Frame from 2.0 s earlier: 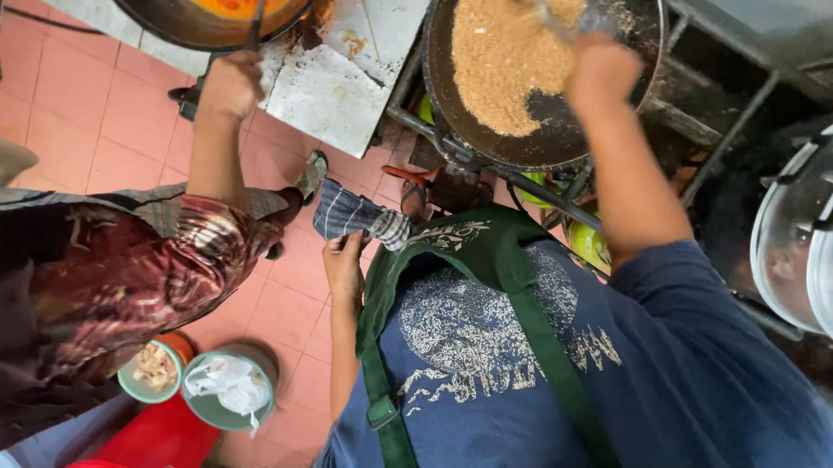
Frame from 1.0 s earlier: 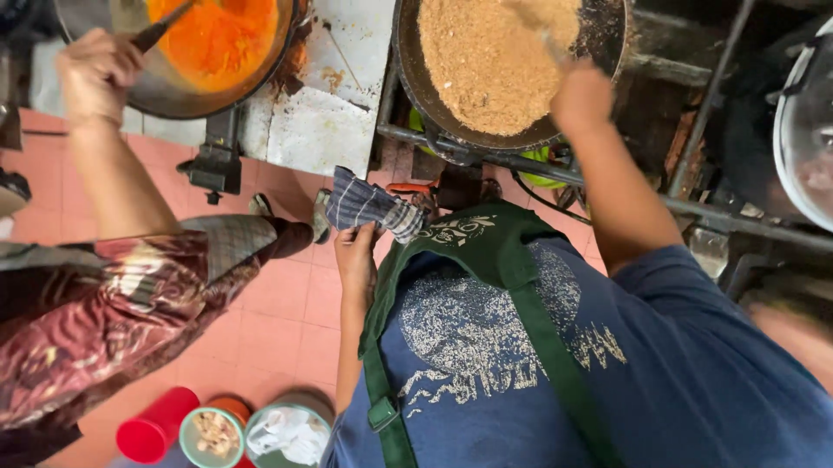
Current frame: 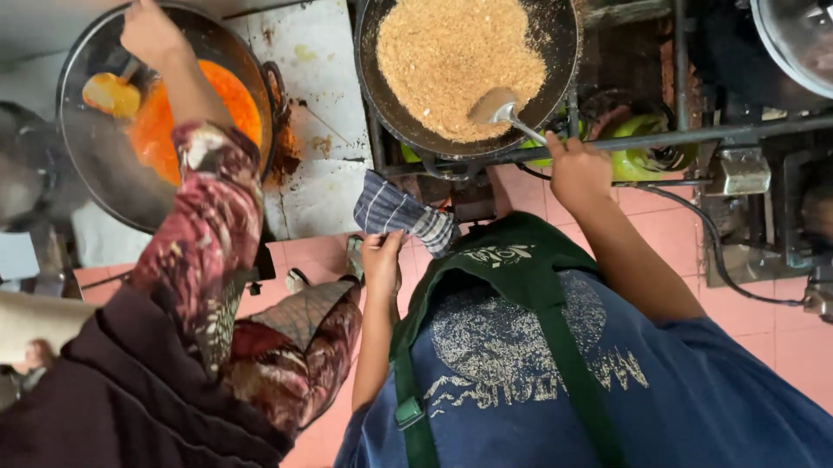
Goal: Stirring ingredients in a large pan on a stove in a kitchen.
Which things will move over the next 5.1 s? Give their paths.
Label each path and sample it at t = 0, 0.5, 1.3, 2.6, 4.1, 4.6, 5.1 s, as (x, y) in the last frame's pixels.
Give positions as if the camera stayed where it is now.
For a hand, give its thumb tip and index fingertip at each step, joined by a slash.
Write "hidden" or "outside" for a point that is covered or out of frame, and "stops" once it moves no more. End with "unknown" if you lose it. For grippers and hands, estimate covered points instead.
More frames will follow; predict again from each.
metal spatula: (508, 114) (506, 110) (506, 55) outside outside (533, 31) (489, 26)
blue checked cloth: (401, 213) (421, 221) (444, 235) (441, 172) (437, 202) (431, 207) (428, 210)
left hand: (400, 231)/(397, 228) (425, 233)/(425, 238) (454, 250)/(453, 248) (453, 173)/(453, 179) (447, 201)/(446, 206) (443, 208)/(441, 208) (440, 213)/(438, 215)
right hand: (563, 159)/(551, 135) (568, 141)/(555, 121) (548, 29)/(536, 27) outside outside outside outside/(552, 4)

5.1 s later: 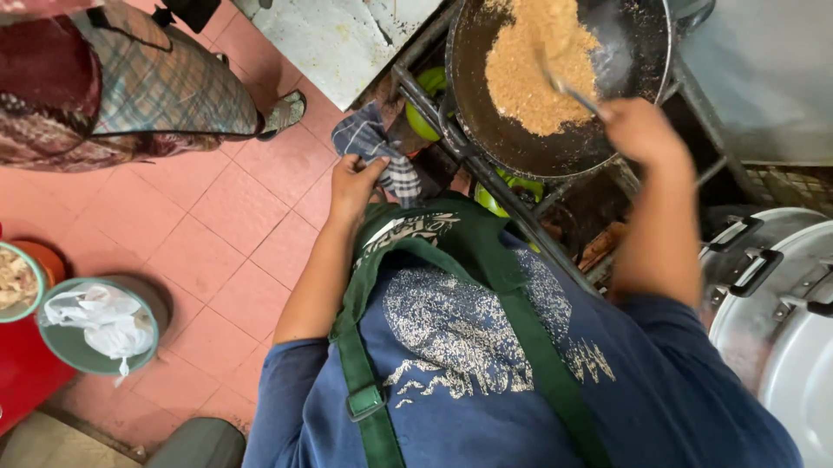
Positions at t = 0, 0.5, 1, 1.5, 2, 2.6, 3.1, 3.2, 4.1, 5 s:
metal spatula: (557, 82) (597, 53) (565, 21) (573, 93) (582, 146) (518, 130) (597, 145) (630, 119) (610, 47) (561, 143)
blue checked cloth: (375, 149) (368, 155) (356, 160) (360, 156) (362, 153) (357, 162) (360, 165) (359, 166) (352, 170) (351, 172)
left hand: (382, 162)/(378, 162) (374, 166)/(369, 168) (362, 169)/(359, 172) (372, 162)/(363, 166) (365, 164)/(363, 166) (364, 166)/(356, 169) (360, 172)/(359, 173) (360, 174)/(359, 172) (356, 182)/(355, 183) (352, 182)/(352, 184)
right hand: (619, 127)/(600, 121) (629, 92)/(629, 77) (621, 46)/(614, 28) (605, 118)/(600, 107) (637, 165)/(634, 157) (569, 169)/(568, 173) (646, 163)/(653, 163) (669, 158)/(686, 161) (687, 79)/(692, 68) (622, 166)/(613, 161)

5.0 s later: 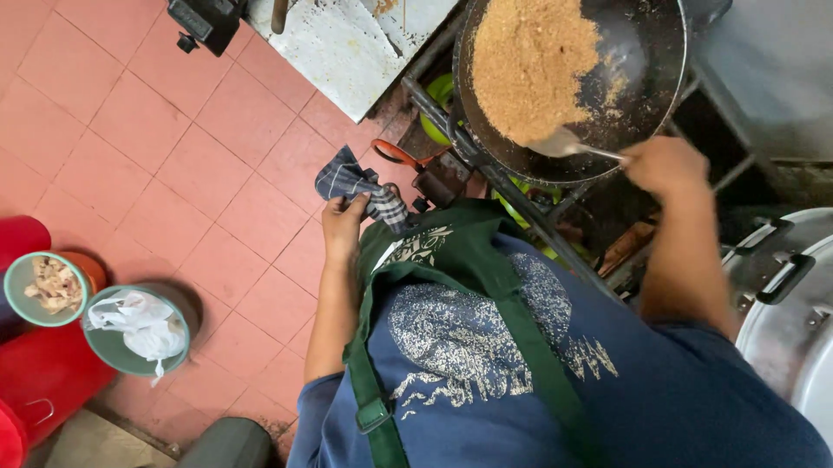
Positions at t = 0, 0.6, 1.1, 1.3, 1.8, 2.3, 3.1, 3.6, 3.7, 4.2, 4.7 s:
metal spatula: (570, 146) (515, 133) (632, 56) (558, 79) (641, 70) (612, 39) (585, 81) (536, 143) (528, 113) (495, 118) (626, 112)
blue checked cloth: (359, 186) (361, 187) (362, 180) (367, 175) (392, 165) (427, 155) (425, 146) stops
left hand: (361, 196)/(361, 198) (369, 193)/(362, 194) (363, 190)/(364, 192) (369, 187)/(368, 188) (395, 177)/(394, 177) (435, 163)/(425, 168) (435, 153)/(427, 154) (440, 150)/(426, 155) (440, 148)/(426, 154) (439, 153)/(425, 161) (438, 154)/(420, 166)
right hand: (634, 167)/(624, 161) (571, 173)/(557, 167) (658, 113)/(645, 107) (571, 143)/(573, 129) (650, 122)/(655, 111) (650, 81)/(657, 83) (614, 113)/(614, 93) (570, 164)/(565, 163) (555, 137)/(551, 125) (533, 164)/(526, 162) (665, 158)/(672, 161)

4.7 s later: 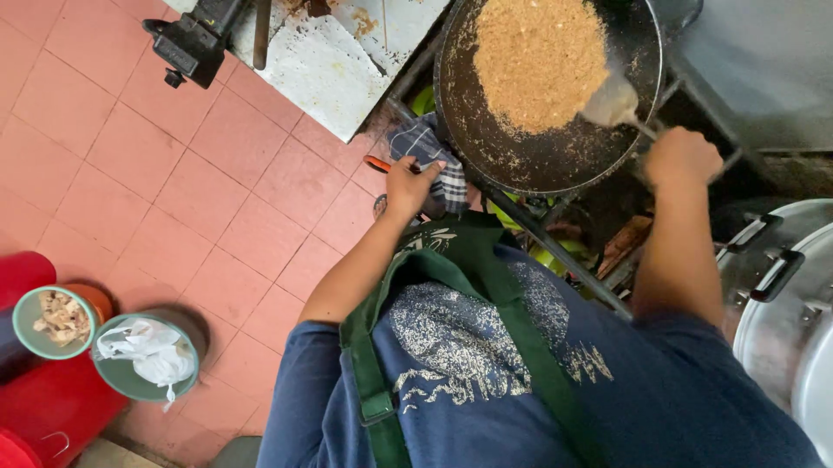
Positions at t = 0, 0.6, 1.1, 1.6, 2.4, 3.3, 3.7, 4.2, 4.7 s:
metal spatula: (622, 109) (584, 14) (611, 96) (617, 130) (498, 136) (637, 47) (568, 49) (565, 98) (534, 70)
blue checked cloth: (429, 157) (426, 161) (428, 162) (428, 158) (407, 163) (375, 182) (378, 180) (376, 181) (384, 175)
left hand: (439, 164)/(422, 176) (438, 167)/(420, 180) (438, 168)/(421, 179) (439, 166)/(422, 177) (416, 175)/(408, 180) (380, 194)/(377, 194) (385, 193)/(381, 197) (383, 195)/(380, 193) (390, 189)/(384, 194)
right hand: (665, 151)/(673, 154) (647, 42)/(643, 25) (664, 102)/(685, 120) (676, 140)/(677, 137) (549, 173)/(537, 165) (707, 83)/(700, 67) (634, 58)/(635, 43) (592, 123)/(589, 112) (574, 128)/(565, 97)

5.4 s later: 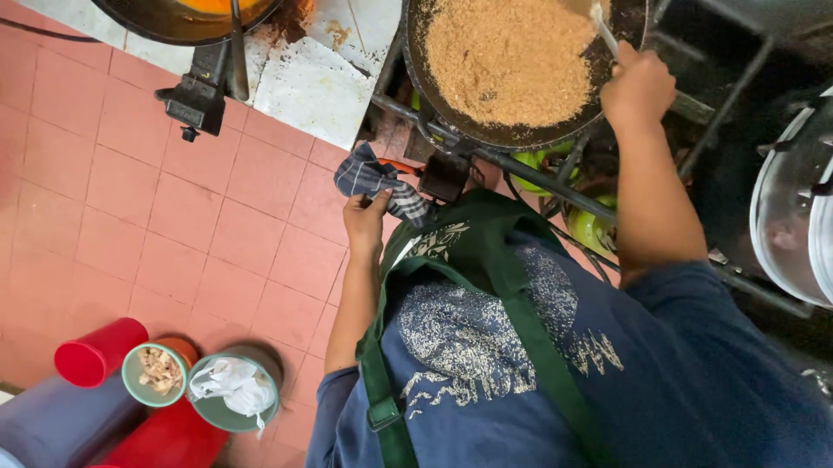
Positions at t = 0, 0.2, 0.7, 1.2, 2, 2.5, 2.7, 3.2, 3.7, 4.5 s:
metal spatula: (597, 18) (527, 62) (599, 79) (598, 73) (597, 62) (607, 63) (661, 63) (617, 64) (586, 128) (505, 26)
blue checked cloth: (379, 181) (379, 178) (381, 173) (384, 170) (388, 171) (389, 166) (393, 165) (391, 169) (385, 176) (379, 194)
left hand: (389, 190)/(382, 196) (390, 188)/(383, 193) (384, 185)/(383, 185) (387, 183)/(386, 180) (395, 177)/(386, 179) (396, 180)/(388, 179) (400, 182)/(392, 180) (403, 180)/(395, 188) (396, 191)/(392, 193) (388, 205)/(386, 209)
right hand: (620, 71)/(620, 46) (565, 113)/(553, 87) (625, 143)/(625, 127) (709, 68)/(718, 74) (618, 157)/(628, 130) (609, 158)/(622, 130) (653, 136)/(645, 121) (619, 142)/(634, 120) (693, 114)/(667, 107) (564, 66)/(547, 41)

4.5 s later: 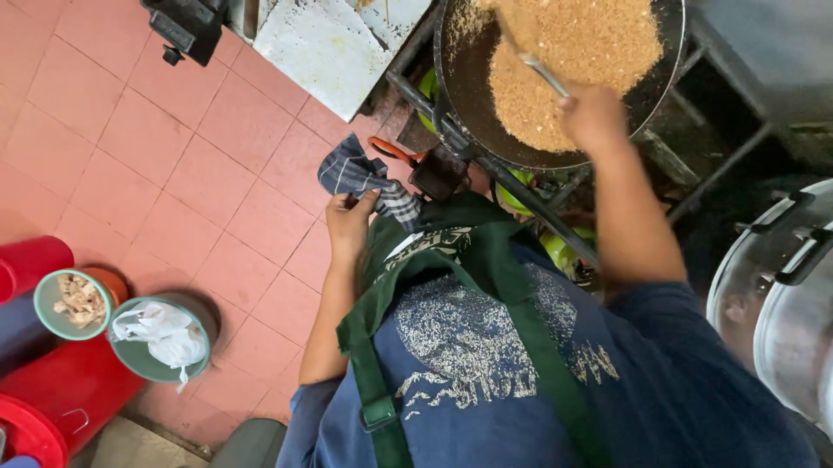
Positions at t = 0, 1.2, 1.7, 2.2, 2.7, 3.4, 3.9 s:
metal spatula: (527, 58) (617, 113) (649, 68) outside (674, 46) (606, 103) (582, 114)
left hand: (372, 193)/(369, 195) (362, 200)/(359, 202) stops
right hand: (568, 112)/(559, 85) (689, 127)/(701, 126) (714, 91)/(719, 100) outside (754, 53)/(761, 51) (692, 100)/(678, 88) (671, 110)/(660, 104)

